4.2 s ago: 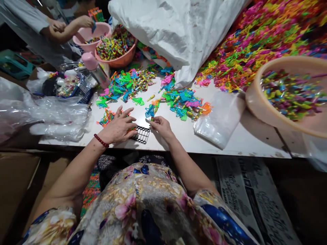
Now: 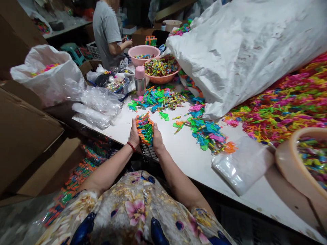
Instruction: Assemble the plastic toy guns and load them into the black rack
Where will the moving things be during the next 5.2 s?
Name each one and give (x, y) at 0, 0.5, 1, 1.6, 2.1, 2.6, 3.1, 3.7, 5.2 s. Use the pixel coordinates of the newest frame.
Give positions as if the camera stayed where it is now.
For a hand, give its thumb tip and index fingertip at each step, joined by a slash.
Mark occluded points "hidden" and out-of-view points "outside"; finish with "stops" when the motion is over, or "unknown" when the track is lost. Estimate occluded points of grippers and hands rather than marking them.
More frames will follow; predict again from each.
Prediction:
black rack with toy guns: (147, 138) (145, 136) (147, 136) (151, 143) (155, 137) (150, 134) (151, 135) (153, 133) (155, 137)
green and orange toy gun: (178, 126) (178, 126) (176, 128) (173, 131) (168, 132) (158, 135) (156, 136) hidden hidden
left hand: (133, 118)/(140, 115) (131, 115)/(139, 112) (127, 117)/(133, 112) (158, 132)/(163, 127) (162, 124)/(163, 118) (157, 125)/(162, 124) (155, 123)/(164, 121) (155, 124)/(165, 122) (158, 133)/(163, 125)
right hand: (155, 122)/(145, 119) (156, 119)/(146, 115) (168, 122)/(172, 121) (180, 136)/(180, 135) (171, 138)/(169, 137) (151, 139)/(152, 138) (150, 141)/(149, 140) (147, 137)/(146, 139) (177, 133)/(178, 132)

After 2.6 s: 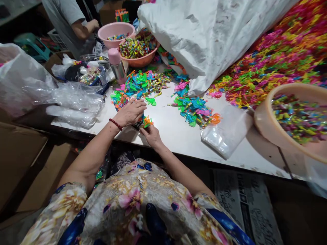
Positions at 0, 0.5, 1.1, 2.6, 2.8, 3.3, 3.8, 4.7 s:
black rack with toy guns: (137, 124) (139, 124) (141, 122) (143, 125) (145, 127) (144, 128) stops
blue and green toy gun: hidden hidden hidden hidden hidden hidden (169, 107) (145, 119)
left hand: (143, 113)/(147, 111) (140, 111)/(149, 107) (140, 112)/(150, 108) (144, 121)/(149, 111) (147, 123)/(151, 109) (147, 126)/(150, 114) (146, 122)/(150, 109) (143, 124)/(151, 108)
right hand: (140, 128)/(141, 127) (141, 130)/(139, 129) (136, 127)/(136, 129) (165, 117)/(166, 115) (187, 103)/(193, 102) (186, 105)/(193, 102) (166, 112)/(168, 113) (143, 124)/(141, 121)

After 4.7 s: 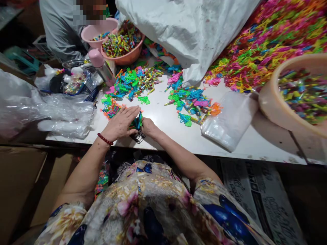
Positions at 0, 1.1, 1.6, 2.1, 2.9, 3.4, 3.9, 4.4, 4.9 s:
black rack with toy guns: (136, 134) (135, 135) (134, 133) (135, 130) (133, 132) (134, 133) (137, 130) (139, 127) (135, 130)
blue and green toy gun: (139, 120) (138, 125) (135, 122) (131, 123) (133, 124) hidden hidden hidden hidden
green toy gun: (175, 99) (175, 99) (175, 99) (175, 99) (175, 99) (175, 99) (175, 99) (165, 108) (144, 127)
left hand: (136, 128)/(142, 109) (139, 131)/(145, 114) (137, 126)/(136, 106) (131, 120)/(137, 106) (133, 124)/(138, 108) (137, 126)/(138, 113) (135, 120)/(137, 108) (140, 118)/(143, 111) (140, 119)/(140, 121)
right hand: (138, 127)/(136, 123) (133, 129)/(133, 122) (135, 127)/(134, 125) (134, 125)/(131, 123) (137, 126)/(133, 125) (130, 126)/(130, 123) (166, 102)/(168, 102) (166, 115)/(169, 112) (139, 133)/(138, 135)

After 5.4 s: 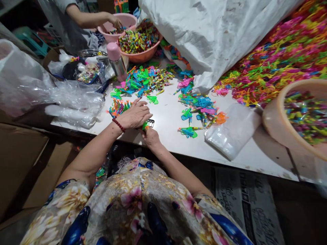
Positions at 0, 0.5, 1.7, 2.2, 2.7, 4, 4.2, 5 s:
green and blue toy gun: (189, 132) (189, 132) (167, 121) (155, 111) (152, 112) (148, 120) stops
left hand: (151, 116)/(148, 119) (152, 117)/(148, 121) (148, 125)/(145, 125) (148, 124)/(147, 124) (148, 124)/(146, 123) (148, 125)/(149, 122) (148, 125)/(149, 121) (148, 127)/(149, 117)
right hand: (140, 130)/(140, 131) (140, 129)/(140, 128) (175, 128)/(173, 127) (150, 120)/(149, 120) (147, 121)/(147, 121) (142, 123)/(142, 122) (142, 124)/(142, 122) (144, 123)/(143, 121)

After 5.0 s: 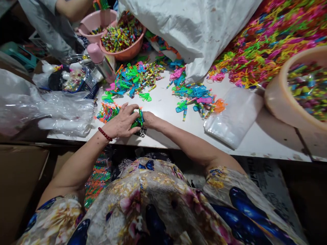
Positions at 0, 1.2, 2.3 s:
blue and green toy gun: (182, 107) (182, 107) (153, 122)
left hand: (141, 129)/(141, 118) (139, 126)/(148, 111) (144, 119)/(147, 116)
right hand: (139, 123)/(138, 121) (141, 124)/(139, 122) (145, 130)/(145, 130)

